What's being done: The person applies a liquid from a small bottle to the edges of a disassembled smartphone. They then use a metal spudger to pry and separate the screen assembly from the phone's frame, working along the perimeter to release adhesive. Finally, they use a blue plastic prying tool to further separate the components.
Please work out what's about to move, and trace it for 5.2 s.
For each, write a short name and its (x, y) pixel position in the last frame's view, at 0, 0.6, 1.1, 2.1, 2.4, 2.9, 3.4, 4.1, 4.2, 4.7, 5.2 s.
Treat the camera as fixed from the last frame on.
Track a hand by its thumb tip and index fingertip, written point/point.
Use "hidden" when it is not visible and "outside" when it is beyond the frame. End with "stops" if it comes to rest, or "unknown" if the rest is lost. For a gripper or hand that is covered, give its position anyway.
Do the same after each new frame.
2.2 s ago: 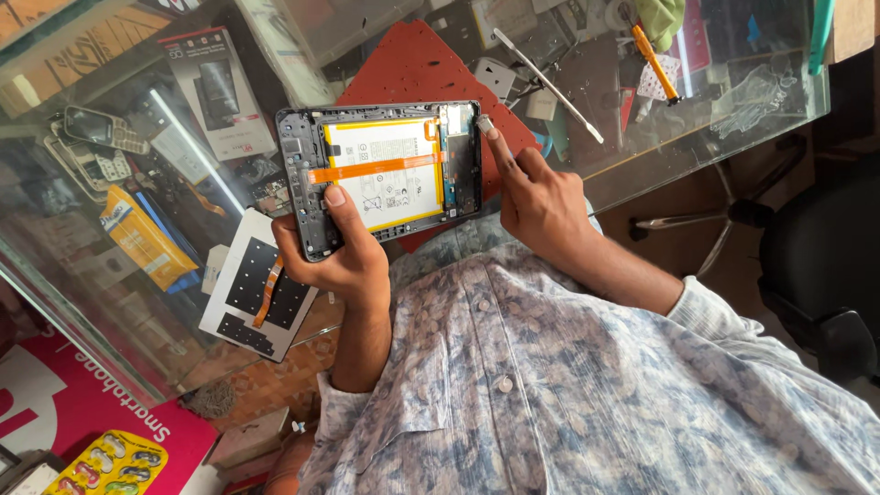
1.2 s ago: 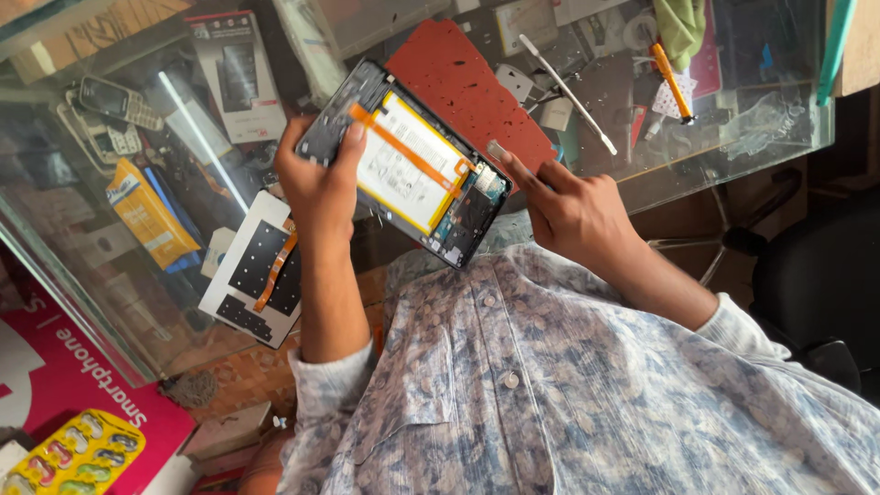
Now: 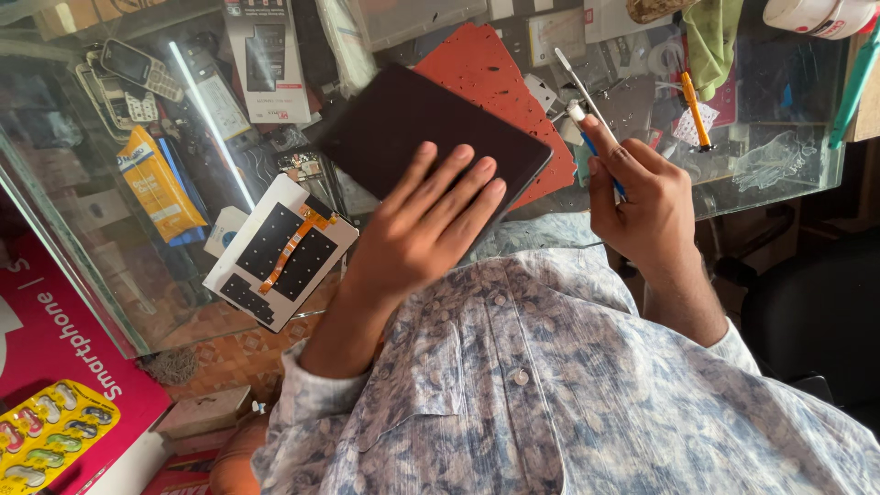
opened black tablet with exposed battery: (429, 154) (417, 133) (283, 116) (411, 121) (392, 109) (273, 137) (502, 135) (797, 106) (813, 111) (796, 115) (494, 126)
blue-handled scraping tool: (600, 154) (611, 150) (610, 149) (611, 146) (614, 140) (573, 171) (607, 172) hidden hidden hidden (608, 162)
red rubber work mat: (481, 103) (481, 103) (481, 103) (481, 103) (481, 103) (481, 103) (481, 103) (473, 131) (485, 132) (461, 156) (502, 163)
left hand: (485, 205)/(491, 177) (478, 193)/(491, 171) (284, 150)/(267, 136) (406, 146)/(419, 127) (383, 135)/(397, 114) (278, 187)/(265, 171) (403, 182)/(344, 157) (409, 143)/(382, 100) (431, 126)/(395, 70) (414, 127)/(395, 87) (380, 161)/(349, 120)
right hand: (599, 160)/(588, 114) (609, 155)/(600, 106) (607, 154)/(598, 107) (613, 151)/(604, 104) (614, 152)/(607, 103) (549, 181)/(560, 152) (576, 181)/(576, 162) (841, 183)/(836, 126) (863, 186)/(861, 129) (864, 194)/(828, 162) (581, 184)/(587, 150)

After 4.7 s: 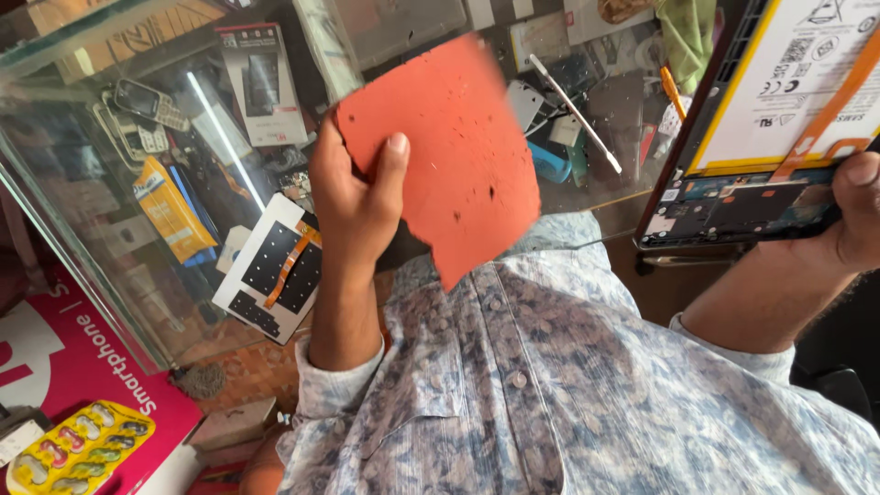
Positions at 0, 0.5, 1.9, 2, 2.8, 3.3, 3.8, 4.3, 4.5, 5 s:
opened black tablet with exposed battery: (784, 96) (481, 126) (406, 155) (408, 154) (407, 146) (403, 143) (402, 137) stops
blue-handled scraping tool: hidden (597, 155) hidden hidden (448, 59) (476, 126) (487, 145) (516, 208) (506, 188) (510, 177)
red rubber work mat: (447, 158) (486, 98) stops
left hand: (398, 132)/(378, 95) (369, 167)/(339, 129) (397, 143)/(336, 76) (396, 142)/(335, 75) (394, 140)/(335, 78) stops
right hand: (858, 172)/(819, 142) (571, 178)/(576, 144) (446, 83)/(404, 40) (447, 81)/(403, 37) (470, 78)/(429, 38) (478, 145)/(452, 93) (495, 171)/(466, 118) (527, 239)/(492, 180) (516, 219)/(484, 160) (528, 213)/(490, 156)

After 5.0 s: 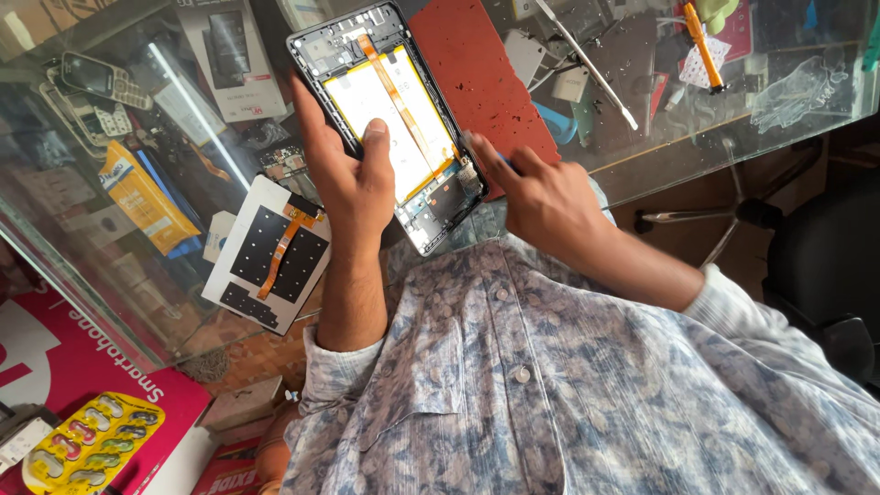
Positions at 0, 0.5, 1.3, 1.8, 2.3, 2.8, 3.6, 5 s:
opened black tablet with exposed battery: (388, 125) (387, 120) (389, 118) (385, 120) (374, 114) (392, 192) (395, 194) (366, 145)
blue-handled scraping tool: (503, 162) (511, 178) (529, 204) (517, 185) (529, 195) (492, 126) (503, 134) (487, 87)
left hand: (373, 129)/(302, 72) (371, 130)/(298, 71) (373, 128)/(299, 73) (374, 124)/(303, 67) (360, 126)/(282, 77) (399, 261)/(367, 204) (427, 251)/(309, 161) (380, 195)/(335, 122)
right hand: (525, 200)/(481, 142) (521, 212)/(487, 146) (538, 236)/(505, 176) (526, 234)/(499, 166) (556, 223)/(511, 169) (511, 156)/(480, 94) (511, 174)/(489, 106) (505, 114)/(467, 70)

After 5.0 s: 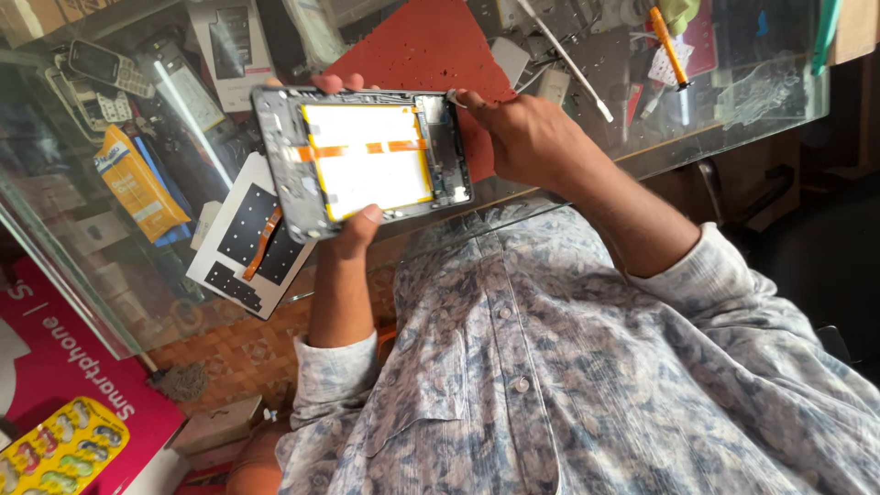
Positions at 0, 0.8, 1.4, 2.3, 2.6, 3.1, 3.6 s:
opened black tablet with exposed battery: (364, 158) (357, 158) (364, 149) (378, 184) (381, 197) (399, 180) (402, 182)
blue-handled scraping tool: (481, 106) (489, 102) (487, 84) (534, 87) (578, 116) stops
left hand: (377, 206)/(335, 136) (367, 215)/(320, 144) (375, 207)/(346, 152) (388, 232)/(291, 144) (399, 247)/(352, 174) (329, 259)/(311, 203) (423, 133)/(417, 112)
right hand: (498, 132)/(463, 89) (504, 116)/(459, 85) (500, 98)/(453, 77) (530, 112)/(512, 61) (493, 102)/(490, 83) (478, 99)/(481, 93) (467, 105)/(475, 102)

